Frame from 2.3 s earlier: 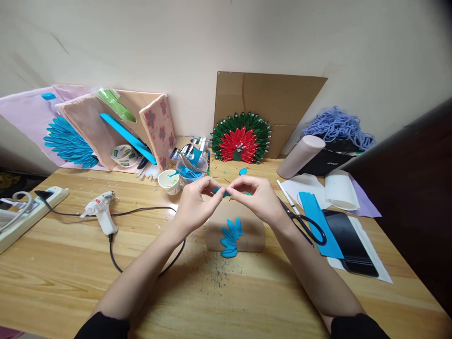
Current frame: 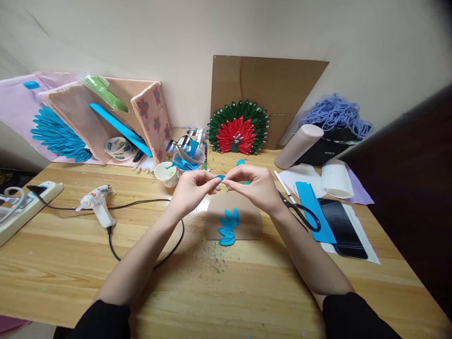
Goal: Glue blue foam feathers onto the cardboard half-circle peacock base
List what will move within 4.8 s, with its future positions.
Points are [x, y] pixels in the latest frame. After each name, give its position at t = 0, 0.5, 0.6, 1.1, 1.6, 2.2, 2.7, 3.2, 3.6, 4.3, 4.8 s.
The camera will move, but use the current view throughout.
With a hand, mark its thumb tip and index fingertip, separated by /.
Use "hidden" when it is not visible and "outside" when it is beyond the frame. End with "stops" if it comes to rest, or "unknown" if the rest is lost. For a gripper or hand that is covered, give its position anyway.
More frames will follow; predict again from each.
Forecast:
small blue feather: [220, 178] [223, 174] [224, 174] [228, 166] [239, 174] [238, 165] [206, 171] [183, 161] [189, 158] hidden hidden
small blue feather: [241, 162] [241, 162] [241, 162] [241, 162] [241, 162] [243, 160] [202, 159] [177, 155] [186, 148] hidden hidden
left hand: [224, 180]/[221, 185] [225, 183]/[223, 178] [224, 183]/[222, 178] [222, 180]/[220, 169] [208, 168]/[206, 163] [178, 154]/[178, 151] [200, 167]/[202, 164] [184, 162]/[183, 162] [175, 151]/[179, 148] [181, 151]/[185, 149] [208, 162]/[213, 160]
right hand: [225, 181]/[225, 182] [228, 178]/[228, 178] [228, 178]/[229, 178] [238, 166]/[242, 164] [242, 173]/[241, 172] [241, 164]/[240, 163] [207, 163]/[208, 168] [182, 161]/[186, 163] [188, 154]/[194, 157] [189, 154]/[190, 153] [268, 184]/[263, 183]

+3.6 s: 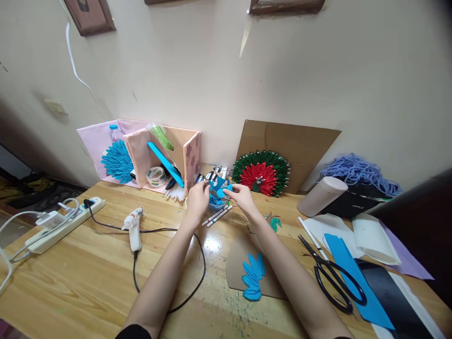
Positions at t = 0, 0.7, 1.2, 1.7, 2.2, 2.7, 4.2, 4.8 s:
folded blue sheet: [355, 279] [355, 279] [355, 279] [351, 250] [344, 270] [334, 274] [292, 218] [312, 267]
black scissors: [331, 274] [331, 274] [331, 274] [331, 274] [331, 274] hidden [335, 276] [347, 286]
left hand: [210, 185]/[212, 183] [215, 186]/[217, 184] [240, 200]/[245, 199] [331, 266]/[335, 271] [352, 267]/[338, 254] [335, 260]/[323, 255] [300, 223]/[288, 219] [318, 273]/[303, 256]
right hand: [221, 190]/[225, 193] [219, 189]/[220, 188] [297, 230]/[292, 229] [354, 250]/[350, 250] [353, 259]/[352, 266] [348, 264]/[348, 275] [331, 276]/[335, 275] [324, 273]/[310, 261]

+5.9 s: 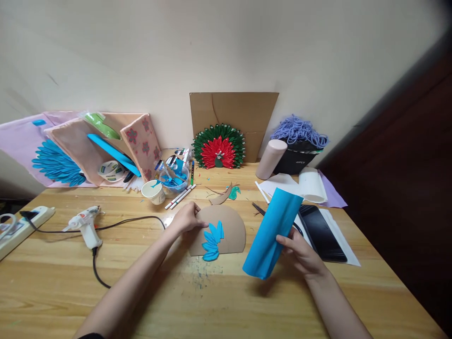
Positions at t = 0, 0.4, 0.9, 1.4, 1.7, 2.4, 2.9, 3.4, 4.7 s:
folded blue sheet: [273, 234] [260, 251] [225, 244] [216, 232] [206, 227] [213, 232] [212, 226] stops
half-circle cardboard base with blue feathers: [218, 231] [224, 194] stops
white marker with green tip: [183, 197] [183, 197] [183, 196] [185, 206] [236, 244] [249, 272] [256, 249] [249, 250] [252, 248]
white marker cap: hidden hidden hidden hidden [210, 241] [190, 208] stops
left hand: [207, 226]/[199, 214] [213, 186]/[208, 188] [176, 208]/[176, 209] [171, 215]/[173, 217] [205, 246]/[206, 245] [195, 223]/[199, 217] [216, 250]/[228, 236] [216, 250]/[227, 232] unknown
right hand: [275, 234]/[269, 223] [264, 250]/[253, 238] [223, 235]/[218, 233] [223, 226]/[226, 210] [213, 246]/[208, 237] [231, 266]/[222, 256] [237, 240]/[230, 237] [231, 243]/[231, 241] [235, 243]/[233, 239]

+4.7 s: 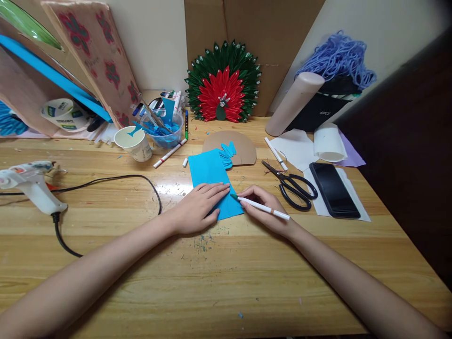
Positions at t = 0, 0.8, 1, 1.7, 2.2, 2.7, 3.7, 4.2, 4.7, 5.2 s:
folded blue sheet: [214, 184] [214, 184] [214, 184] [215, 186] [213, 189] [216, 148] [207, 127] [215, 133] stops
black scissors: [291, 186] [291, 186] [291, 186] [291, 186] [291, 186] [285, 178] [272, 219] [274, 216] [275, 217] [270, 215]
white marker with green tip: [263, 207] [274, 209] [277, 209] [253, 201] [264, 199] [272, 191] stops
right hand: [243, 202]/[240, 199] [248, 206]/[252, 207] [250, 208]/[254, 210] [235, 199]/[239, 190] [249, 193]/[250, 193] [285, 187]/[281, 179] [299, 199]/[245, 219] [301, 200]/[249, 218] [307, 202]/[252, 219] [285, 211]/[252, 218]

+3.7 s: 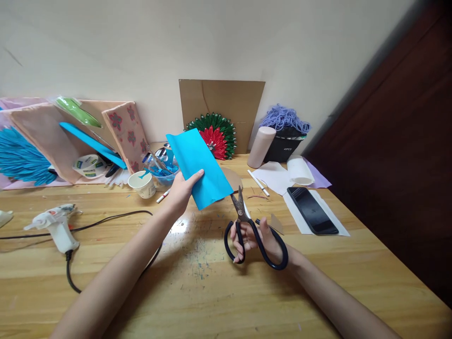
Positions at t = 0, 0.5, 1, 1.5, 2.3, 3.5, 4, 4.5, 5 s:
folded blue sheet: [200, 169] [206, 173] [207, 173] [205, 172] [210, 172] [210, 176] [212, 180] [214, 182] [217, 189]
black scissors: [249, 234] [252, 232] [252, 232] [249, 232] [248, 236] [245, 240] [245, 242] [246, 242] [246, 249]
left hand: [205, 169]/[201, 162] [209, 173]/[207, 167] [211, 175]/[208, 169] [209, 174]/[206, 169] [212, 177]/[211, 172] [212, 181]/[209, 181] [214, 186]/[207, 188] [215, 188]/[206, 193] [214, 196]/[207, 197]
right hand: [264, 215]/[233, 238] [267, 216]/[237, 238] [269, 217]/[239, 238] [257, 226]/[240, 238] [255, 228]/[236, 240] [245, 236]/[238, 246] [255, 236]/[238, 252] [251, 238]/[238, 251] [252, 249]/[245, 263]

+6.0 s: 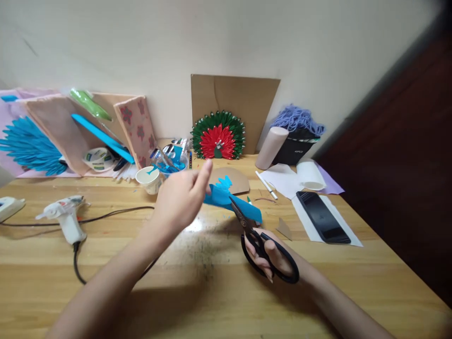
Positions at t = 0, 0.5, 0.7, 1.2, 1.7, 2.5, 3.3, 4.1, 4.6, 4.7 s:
folded blue sheet: [232, 202] [245, 197] [243, 197] [246, 204] [245, 201] [227, 190] [210, 195] [189, 206] [181, 202] [181, 202]
black scissors: [260, 245] [263, 241] [262, 243] [263, 242] [265, 240] [258, 230] [244, 227] [227, 212] [267, 202] [275, 204]
small blue feather cutout: hidden hidden hidden hidden hidden [226, 189] [211, 183] [180, 173] [159, 165] [178, 165]
left hand: [214, 167]/[209, 190] [242, 184]/[235, 192] [240, 184]/[233, 193] [243, 193]/[232, 202] [242, 188]/[233, 197] [225, 175]/[220, 187] [212, 168]/[208, 181] [184, 165]/[180, 180] [161, 164]/[158, 170] [184, 164]/[178, 176]
right hand: [270, 244]/[252, 254] [272, 240]/[251, 248] [279, 239]/[249, 248] [280, 231]/[251, 247] [273, 240]/[253, 247] [278, 227]/[242, 240] [262, 226]/[231, 235] [212, 209]/[220, 218] [253, 195]/[258, 202] [268, 200]/[274, 203]

